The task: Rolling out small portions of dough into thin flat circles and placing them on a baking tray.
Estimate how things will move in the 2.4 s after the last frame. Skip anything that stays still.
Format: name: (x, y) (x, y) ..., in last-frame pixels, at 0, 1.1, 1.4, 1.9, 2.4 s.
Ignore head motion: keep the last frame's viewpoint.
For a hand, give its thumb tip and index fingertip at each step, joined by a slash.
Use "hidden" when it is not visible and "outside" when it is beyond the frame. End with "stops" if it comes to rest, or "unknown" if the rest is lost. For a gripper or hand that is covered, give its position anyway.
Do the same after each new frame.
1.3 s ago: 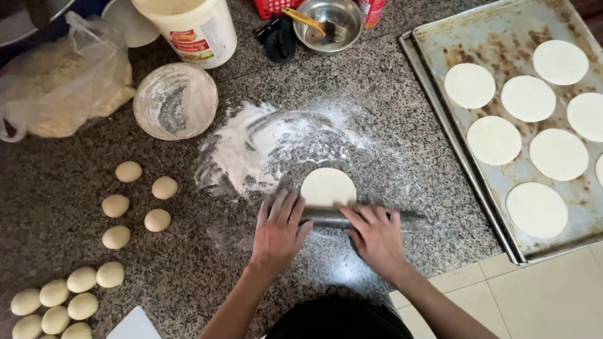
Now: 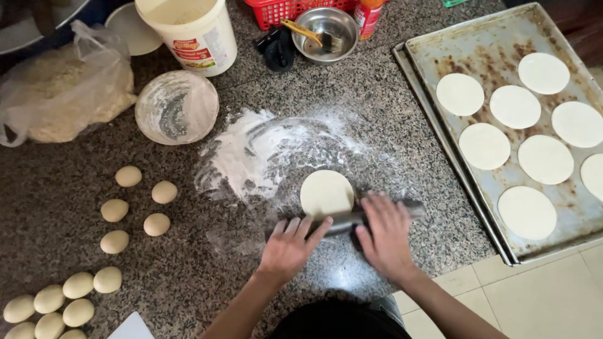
dark rolling pin: (343, 221) (293, 172) stops
flat dough circle: (327, 194) (343, 210) (384, 189) (452, 170) (479, 103)
left hand: (312, 238)/(329, 219) (339, 204)/(336, 197) (403, 202)/(402, 196) (462, 143)/(439, 150) (487, 83)/(474, 81)
right hand: (361, 225)/(364, 201) (356, 197)/(358, 191) (403, 183)/(382, 182) (478, 139)/(438, 148) (491, 97)/(481, 103)

